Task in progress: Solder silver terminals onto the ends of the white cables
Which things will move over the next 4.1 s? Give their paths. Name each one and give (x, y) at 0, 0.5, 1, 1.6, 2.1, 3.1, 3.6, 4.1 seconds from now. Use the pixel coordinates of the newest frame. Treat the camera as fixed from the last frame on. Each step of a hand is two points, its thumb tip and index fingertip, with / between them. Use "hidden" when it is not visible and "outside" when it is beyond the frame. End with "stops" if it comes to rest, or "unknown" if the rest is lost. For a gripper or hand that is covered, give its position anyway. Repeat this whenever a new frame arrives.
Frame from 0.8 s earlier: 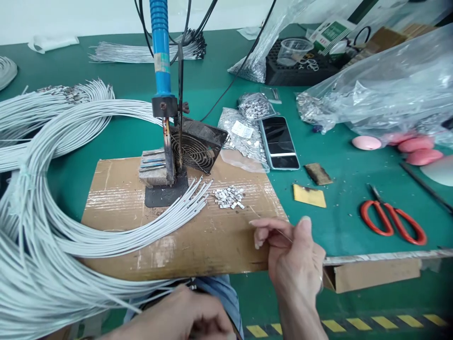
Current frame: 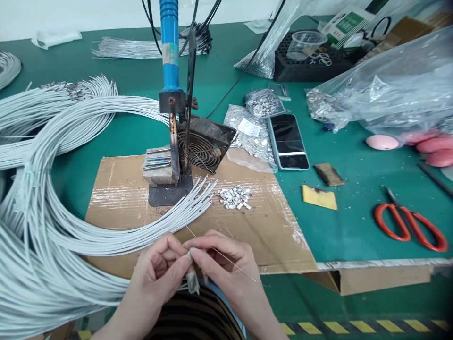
white cable: (182, 261) (184, 263) (173, 270) (183, 269) (193, 273) (185, 253) (187, 257) (188, 268)
thin solder wire: (224, 256) (227, 260) (225, 264) (238, 266) (250, 269) (234, 257) (237, 260) (234, 258)
left hand: (193, 249)/(187, 266) (199, 253)/(194, 269) (189, 255)/(188, 269) (194, 259)/(198, 270) (201, 268)/(203, 281) (195, 241)/(189, 258) (200, 247)/(195, 262) (202, 258)/(194, 280)
right hand: (189, 251)/(182, 250) (198, 246)/(193, 245) (191, 246)/(205, 267) (279, 214)/(242, 234) (212, 251)/(214, 266) (200, 245)/(193, 240) (202, 249)/(196, 247) (200, 262)/(207, 273)

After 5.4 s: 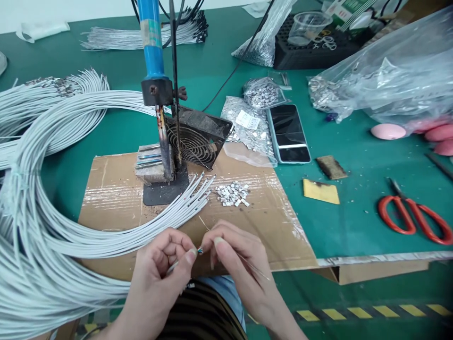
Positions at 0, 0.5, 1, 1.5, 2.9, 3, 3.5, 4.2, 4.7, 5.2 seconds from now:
white cable: (178, 263) (180, 249) (168, 238) (164, 238) (168, 242) (168, 241) (168, 240) (167, 235) (164, 224) (153, 210)
thin solder wire: (239, 255) (271, 242) (297, 232) (267, 235) (233, 242) (233, 242) (233, 239) (231, 239) (220, 232) (211, 224)
small silver terminal: hidden hidden (239, 208) (222, 217) (189, 234) (189, 234) (189, 234) (188, 231) (186, 217) (173, 199)
left hand: (205, 244)/(193, 257) (197, 234)/(187, 247) (188, 226)/(177, 235) (188, 225)/(178, 233) (190, 234)/(183, 239) (190, 234)/(183, 239) (189, 232)/(184, 240) (188, 228)/(185, 236) (175, 218)/(176, 225) (168, 201)/(165, 208)
right hand: (210, 237)/(204, 260) (233, 217)/(229, 231) (241, 205)/(242, 211) (221, 217)/(223, 219) (193, 229)/(184, 225) (192, 229)/(184, 226) (192, 230)/(183, 225) (192, 230)/(184, 225) (216, 211)/(206, 205) (191, 205)/(193, 221)

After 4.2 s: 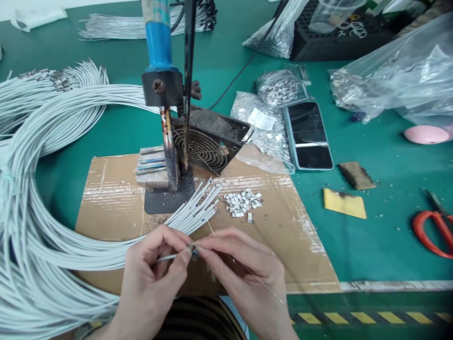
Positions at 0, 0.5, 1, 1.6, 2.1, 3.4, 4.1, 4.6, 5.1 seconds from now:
white cable: (171, 256) (167, 240) (154, 225) (154, 220) (153, 212) (149, 206) stops
thin solder wire: (246, 267) (231, 254) (223, 248) (223, 239) (224, 230) (219, 223) stops
small silver terminal: (195, 252) (191, 232) (177, 213) (178, 207) (176, 201) (176, 195) stops
left hand: (195, 247)/(191, 258) (179, 231)/(181, 242) (171, 213)/(169, 223) (169, 208)/(171, 219) (172, 205)/(168, 211) (169, 196)/(167, 203) stops
right hand: (199, 249)/(190, 247) (226, 228)/(215, 219) (198, 221)/(201, 241) (195, 217)/(200, 237) (194, 210)/(201, 228) (191, 203)/(197, 220) stops

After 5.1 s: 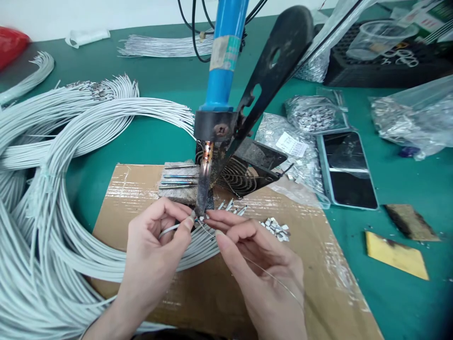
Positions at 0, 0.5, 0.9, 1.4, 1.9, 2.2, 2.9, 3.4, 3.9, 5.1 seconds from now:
thin solder wire: (253, 263) (252, 264) (252, 264) (253, 263) (252, 263) (253, 263) (252, 264) (252, 264) (254, 267) (252, 272)
right hand: (218, 229)/(221, 247) (216, 230)/(220, 249) (216, 229)/(219, 248) (217, 229)/(220, 247) (217, 228)/(220, 246) (217, 229)/(220, 246) (215, 232)/(218, 248) (214, 231)/(218, 246) (214, 230)/(218, 248) (208, 230)/(210, 246)

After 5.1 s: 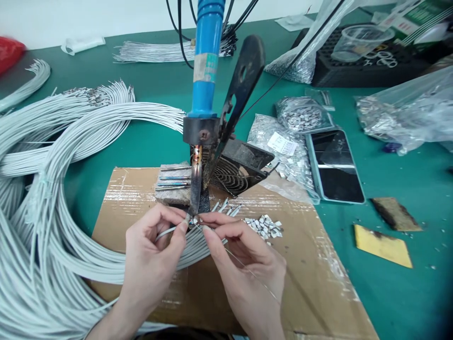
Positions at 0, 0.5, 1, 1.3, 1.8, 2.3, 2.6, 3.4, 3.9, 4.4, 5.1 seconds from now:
white cable: (171, 230) (169, 251) (175, 304) (185, 326) (185, 331) outside outside hidden hidden hidden hidden
white cable: hidden hidden hidden hidden hidden hidden (139, 281) (192, 308) (190, 307) (190, 314) (190, 310)
thin solder wire: (244, 266) (241, 292) (268, 339) outside outside outside (365, 314) (328, 325) (265, 339) outside outside
small silver terminal: (194, 221) (196, 240) (208, 290) (219, 306) (218, 307) hidden hidden hidden hidden hidden hidden
small silver terminal: hidden hidden hidden hidden hidden hidden hidden (261, 262) (210, 296) (246, 307) (233, 312)
left hand: (186, 220)/(186, 229) (191, 242)/(186, 251) (203, 290)/(196, 302) (215, 316)/(208, 319) (212, 316)/(203, 320) (160, 288)/(173, 284) (144, 272)/(145, 282) (211, 293)/(205, 305) (209, 293)/(206, 310) (209, 299)/(207, 321) (203, 298)/(200, 313)

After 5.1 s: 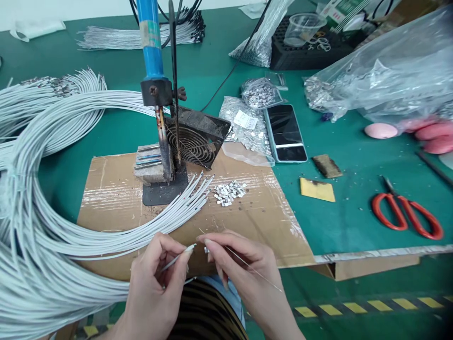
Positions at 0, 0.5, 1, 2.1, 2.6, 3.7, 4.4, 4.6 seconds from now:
white cable: (174, 260) (174, 260) (174, 257) (172, 257) (170, 247) (160, 243) stops
thin solder wire: (241, 260) (230, 264) (232, 265) (244, 267) (221, 273) (223, 248) (220, 250) (219, 250)
small silver terminal: (206, 249) (196, 255) (197, 259) (192, 248) (185, 239) stops
left hand: (184, 249)/(183, 260) (186, 251)/(184, 264) (184, 252)/(183, 267) (196, 246)/(185, 259) (184, 231)/(179, 247) (181, 232)/(173, 241) stops
right hand: (204, 239)/(196, 240) (194, 247)/(189, 249) (197, 250)/(193, 258) (193, 249)/(190, 261) (187, 244)/(178, 240) (190, 235)/(185, 229) (189, 236)/(182, 231) (187, 237)/(181, 235)

